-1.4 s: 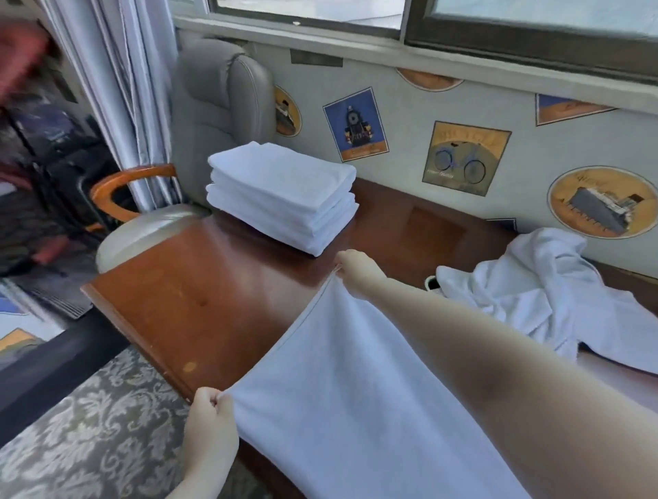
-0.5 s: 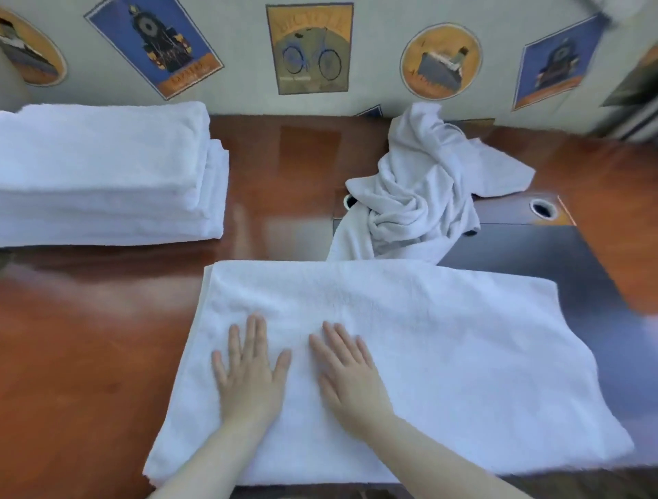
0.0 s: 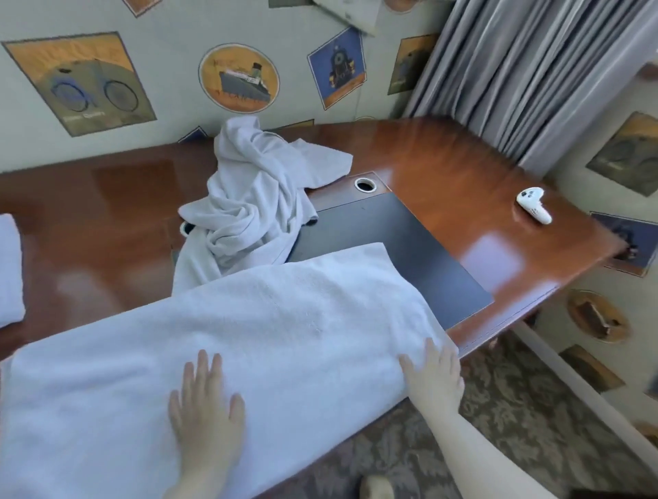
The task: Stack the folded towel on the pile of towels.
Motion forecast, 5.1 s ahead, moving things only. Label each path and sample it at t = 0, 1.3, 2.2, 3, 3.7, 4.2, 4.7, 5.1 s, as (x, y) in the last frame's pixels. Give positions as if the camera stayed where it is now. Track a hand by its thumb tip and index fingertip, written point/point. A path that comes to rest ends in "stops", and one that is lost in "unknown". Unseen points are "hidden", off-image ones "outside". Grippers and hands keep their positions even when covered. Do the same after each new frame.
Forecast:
white towel: (247, 365) (307, 337) (308, 340) (308, 340) (317, 339) (320, 350) (334, 346) (309, 331)
left hand: (234, 393)/(215, 352) (390, 286)/(391, 292) (416, 334)/(416, 333) (419, 358)/(423, 347) (429, 347)/(438, 339) (432, 348)/(434, 335) (432, 349)/(442, 338) (420, 340)/(431, 324)
right hand: (404, 352)/(430, 334) (424, 356)/(436, 358) (444, 365)/(449, 374) (436, 355)/(446, 361) (439, 338)/(435, 345) (439, 345)/(438, 339) (443, 344)/(451, 336) (434, 308)/(427, 300)

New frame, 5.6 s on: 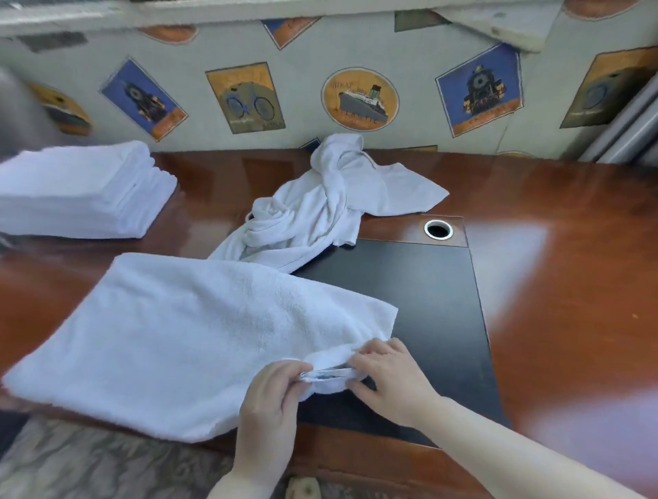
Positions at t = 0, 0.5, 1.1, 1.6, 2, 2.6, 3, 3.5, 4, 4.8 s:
white towel: (195, 334) (223, 332) (219, 343) (223, 339) (238, 345) (239, 347) (233, 349) (221, 350) (87, 306) hidden
left hand: (301, 379)/(308, 373) (254, 407)/(261, 390) (258, 413)/(267, 394) (235, 406)/(239, 394) (192, 429)/(193, 419) (228, 443)/(230, 429) (206, 440)/(208, 428) (181, 436)/(183, 422) unknown
right hand: (352, 381)/(352, 375) (377, 302)/(352, 306) (363, 310)/(320, 276) (375, 308)/(371, 314) (399, 302)/(388, 307) (389, 337)/(391, 338) (404, 337)/(403, 333) (405, 327)/(397, 328) (371, 9)/(329, 9) unknown

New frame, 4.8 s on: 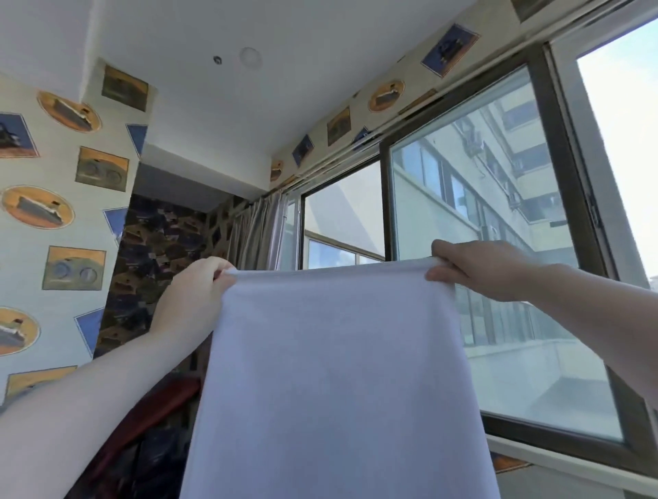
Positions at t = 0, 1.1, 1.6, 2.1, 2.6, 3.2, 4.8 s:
white towel: (339, 401) outside outside outside outside outside outside
left hand: (227, 266)/(232, 272) (160, 319)/(185, 315) (278, 303)/(276, 316) (479, 367)/(467, 374) outside outside outside
right hand: (426, 270)/(454, 267) (436, 299)/(455, 286) (624, 383)/(646, 338) outside (598, 379)/(593, 374) outside outside

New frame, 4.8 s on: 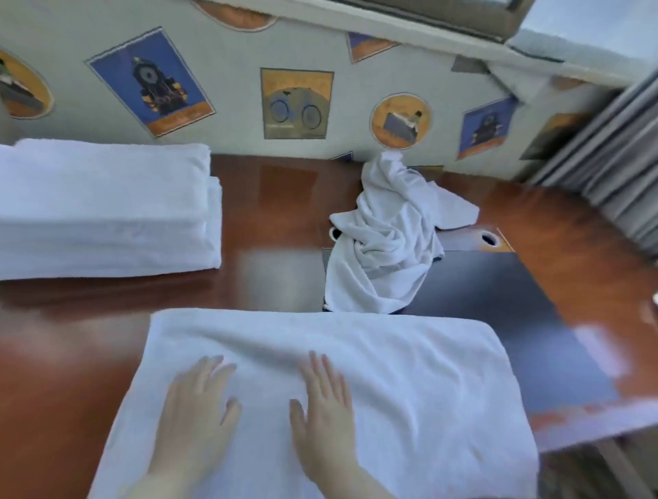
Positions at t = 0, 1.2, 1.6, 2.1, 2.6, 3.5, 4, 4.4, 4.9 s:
white towel: (324, 406) (390, 371) (418, 362) (410, 349) (437, 349) (471, 365) (479, 364) (483, 360) (474, 357)
left hand: (231, 390)/(229, 367) (445, 375)/(416, 336) (567, 471)/(534, 412) (474, 330)/(479, 329) (564, 400)/(574, 418) (486, 313)/(494, 306) (487, 321)/(494, 323) (472, 298)/(472, 295) (473, 299)/(480, 307)
right hand: (284, 416)/(289, 372) (503, 376)/(518, 351) (559, 406)/(574, 429) (535, 404)/(542, 408) (565, 423)/(573, 425) (566, 413)/(578, 441) (562, 413)/(578, 439) (549, 444)/(593, 448) (562, 429)/(586, 429)

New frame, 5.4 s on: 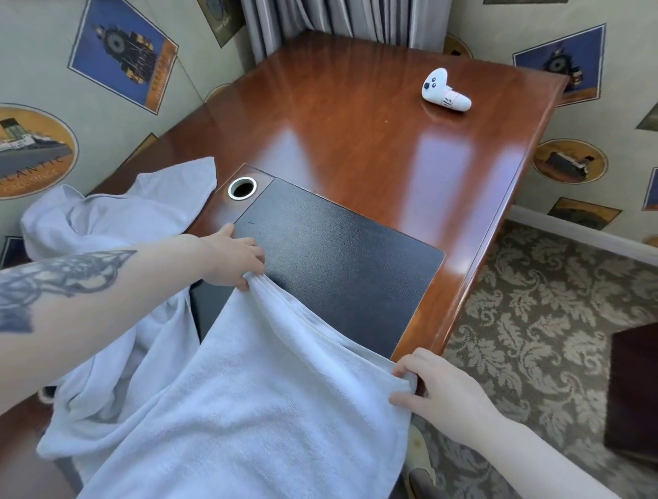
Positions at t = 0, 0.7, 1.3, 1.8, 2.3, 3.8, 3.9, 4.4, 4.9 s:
white towel: (267, 412) (285, 397) (313, 341) (372, 244) (389, 218) (335, 318) (336, 317) (345, 305) (341, 307)
left hand: (249, 286)/(249, 278) (246, 263)/(246, 258) (262, 192)/(275, 195) (332, 152)/(346, 152) (349, 108)/(359, 109) (307, 252)/(294, 244) (295, 252)/(288, 247) (310, 261)/(316, 265) (280, 249)/(299, 254)
right hand: (386, 395)/(396, 381) (418, 350)/(442, 351) (448, 303)/(467, 298) (476, 204)/(484, 194) (495, 147)/(497, 145) (456, 250)/(461, 269) (465, 256)/(474, 273) (449, 260)/(451, 253) (462, 275)/(451, 266)

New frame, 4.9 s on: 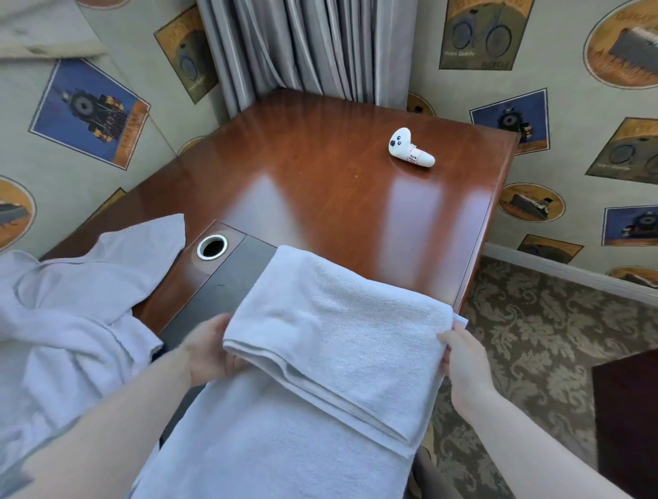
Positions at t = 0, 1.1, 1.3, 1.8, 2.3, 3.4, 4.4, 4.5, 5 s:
white towel: (314, 381) (321, 377) (319, 382) (319, 379) (321, 377) (329, 357) (336, 359) (335, 362) (331, 355)
left hand: (248, 318)/(269, 321) (278, 305)/(277, 301) (279, 307)/(277, 301) (269, 296)/(268, 293) (294, 262)/(267, 274) (285, 246)/(279, 259) (327, 274)/(316, 247) (339, 271)/(327, 245) (294, 231)/(280, 249)
right hand: (437, 339)/(425, 331) (421, 360)/(415, 384) (415, 366)/(405, 376) (425, 378)/(425, 367) (439, 307)/(450, 329) (444, 272)/(445, 288) (435, 268)/(440, 287) (426, 263)/(436, 286) (449, 266)/(447, 281)

